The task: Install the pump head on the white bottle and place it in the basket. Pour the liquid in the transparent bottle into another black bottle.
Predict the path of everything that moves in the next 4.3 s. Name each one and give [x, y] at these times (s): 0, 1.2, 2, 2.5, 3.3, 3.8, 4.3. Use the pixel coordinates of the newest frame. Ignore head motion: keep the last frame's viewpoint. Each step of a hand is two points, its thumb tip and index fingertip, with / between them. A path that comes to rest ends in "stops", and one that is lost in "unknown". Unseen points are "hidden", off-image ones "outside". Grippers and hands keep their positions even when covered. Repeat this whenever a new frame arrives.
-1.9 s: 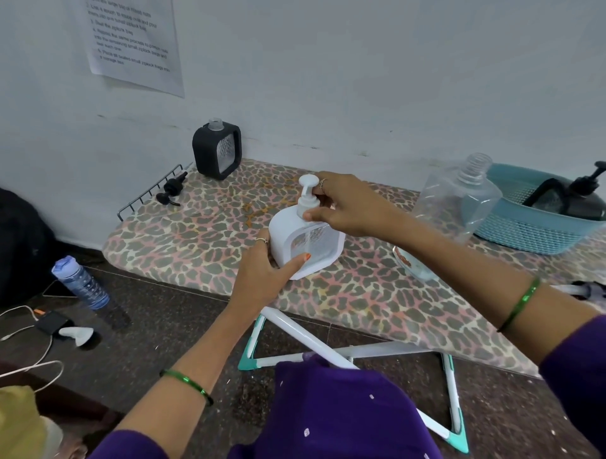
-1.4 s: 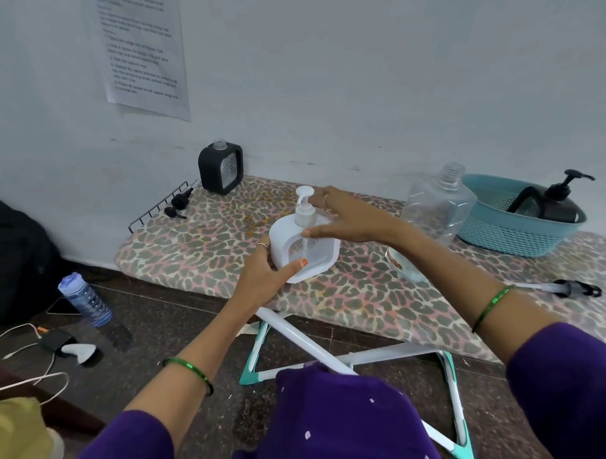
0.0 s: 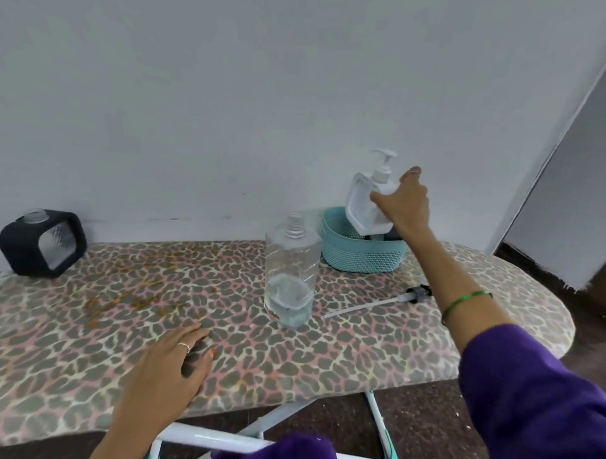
white square dispenser bottle: [370, 204] [360, 225] [360, 224] [357, 229] stops
white pump head: [383, 164] [371, 205] stops
left hand: [210, 350]/[207, 324] [208, 357]/[205, 333] [209, 356]/[203, 339] [207, 354]/[203, 333] [135, 348]/[131, 336] [124, 351]/[119, 339] [123, 355]/[123, 346]
right hand: [372, 194]/[405, 178] [354, 233]/[381, 216] [360, 230]/[380, 220] [363, 208]/[371, 216] [156, 215]/[168, 216] [109, 251]/[104, 236] [71, 240]/[39, 197]

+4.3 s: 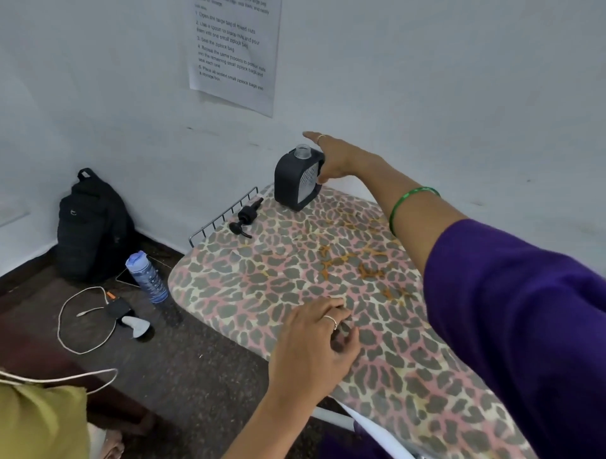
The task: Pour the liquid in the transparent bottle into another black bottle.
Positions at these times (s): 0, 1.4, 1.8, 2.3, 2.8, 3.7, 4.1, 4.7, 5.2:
black square dispenser bottle: [298, 178] [465, 346] [472, 349] [472, 349] [472, 347] [467, 343] stops
large transparent bottle: outside outside outside outside outside [595, 307] [605, 308] outside outside
left hand: [357, 330]/[351, 315] [353, 327]/[346, 311] [347, 323]/[345, 308] [397, 326]/[378, 297] [470, 366]/[433, 295] [458, 358]/[429, 299] [458, 357]/[421, 292] [462, 361]/[426, 295] [456, 356]/[423, 293]
right hand: [321, 183]/[308, 133] [463, 346]/[477, 291] [497, 374]/[521, 308] outside [591, 332]/outside [571, 338]/[605, 272] [576, 335]/outside [586, 328]/outside outside

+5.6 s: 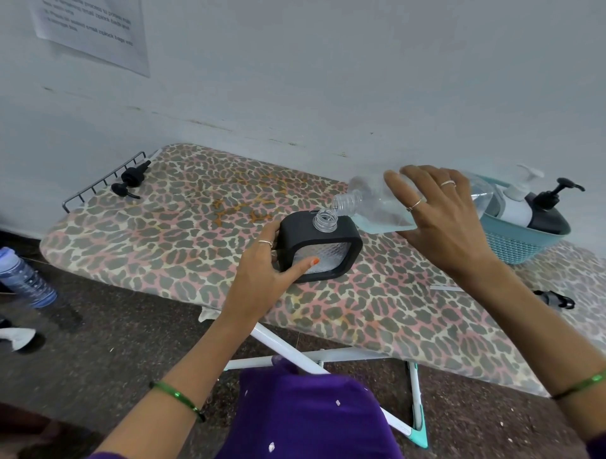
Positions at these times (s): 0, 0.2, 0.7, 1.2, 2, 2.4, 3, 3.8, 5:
large transparent bottle: [407, 202] [407, 201] [408, 201] [410, 199] [411, 198] [413, 197] [417, 194] stops
right hand: [407, 217]/[391, 175] [413, 214]/[392, 173] [419, 213]/[392, 173] [415, 212]/[394, 171] [417, 212]/[396, 170] [418, 214]/[396, 170] [425, 206]/[400, 165] stops

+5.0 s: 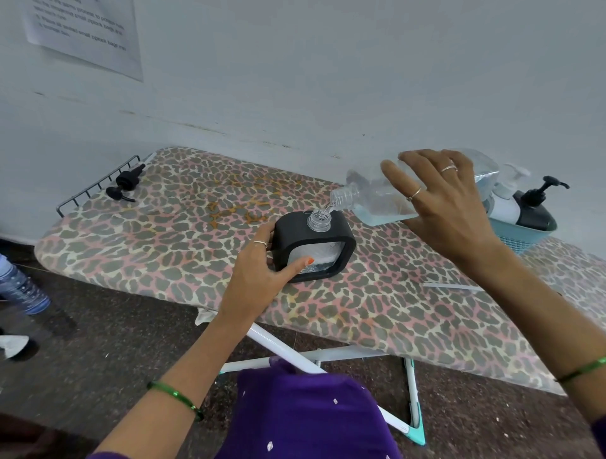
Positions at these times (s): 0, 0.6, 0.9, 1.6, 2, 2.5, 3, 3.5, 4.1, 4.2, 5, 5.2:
large transparent bottle: [409, 189] [409, 189] [410, 188] [412, 189] [409, 189] [407, 191] [401, 199] [384, 185] [412, 202] [424, 212] [430, 218] [432, 219]
right hand: [416, 202]/[390, 162] [415, 201]/[391, 160] [424, 198]/[391, 161] [427, 197]/[395, 160] [415, 203]/[389, 163] [416, 200]/[389, 164] [408, 212]/[385, 171] [370, 211]/[395, 159] [391, 200]/[430, 175] [404, 209]/[440, 188] [408, 215]/[448, 196] [419, 211]/[467, 187]

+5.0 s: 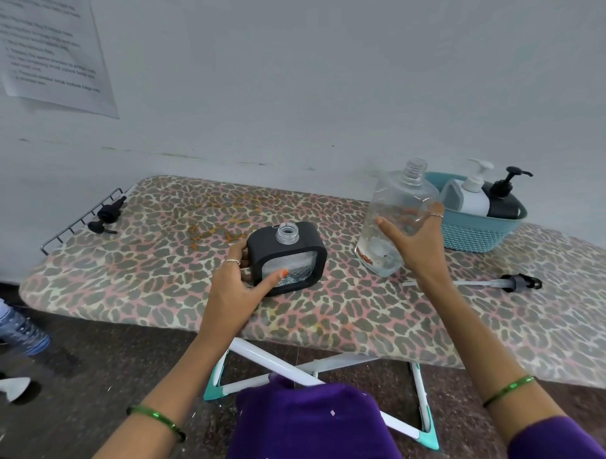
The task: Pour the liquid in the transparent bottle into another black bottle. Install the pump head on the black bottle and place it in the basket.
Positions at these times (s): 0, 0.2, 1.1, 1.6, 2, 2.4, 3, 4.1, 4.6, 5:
black square dispenser bottle: [287, 258] [287, 258] [268, 261] stops
black pump head with short tube: [107, 215] [107, 215] [107, 215] [107, 215] [126, 215] [143, 216] [281, 95] [275, 206] [273, 222] [275, 217]
large transparent bottle: [397, 220] [396, 220] [381, 216] stops
left hand: [283, 269]/[258, 239] [283, 270]/[258, 238] [265, 270]/[241, 240] [257, 274]/[247, 257] [263, 277]/[247, 256] [263, 276]/[249, 255] [264, 278]/[250, 253] [265, 278]/[250, 253] [266, 276]/[249, 252] [267, 273]/[252, 248]
right hand: [376, 219]/[414, 197] [384, 214]/[428, 186] [205, 179]/[204, 154] [150, 222]/[127, 202] unknown

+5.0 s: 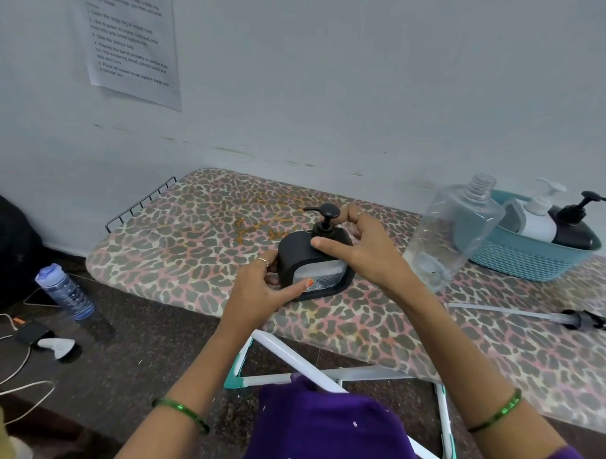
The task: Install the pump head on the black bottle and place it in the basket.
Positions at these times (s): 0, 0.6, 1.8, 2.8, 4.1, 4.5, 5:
left hand: [310, 279]/[296, 252] [309, 282]/[295, 252] [307, 284]/[293, 255] [307, 283]/[290, 265] [307, 282]/[293, 256] [308, 283]/[291, 264] [312, 287]/[291, 267]
right hand: [313, 239]/[323, 226] [314, 244]/[327, 232] [318, 239]/[322, 222] [322, 249]/[306, 231] [311, 245]/[340, 238] [305, 242]/[337, 248] [329, 276]/[330, 232]

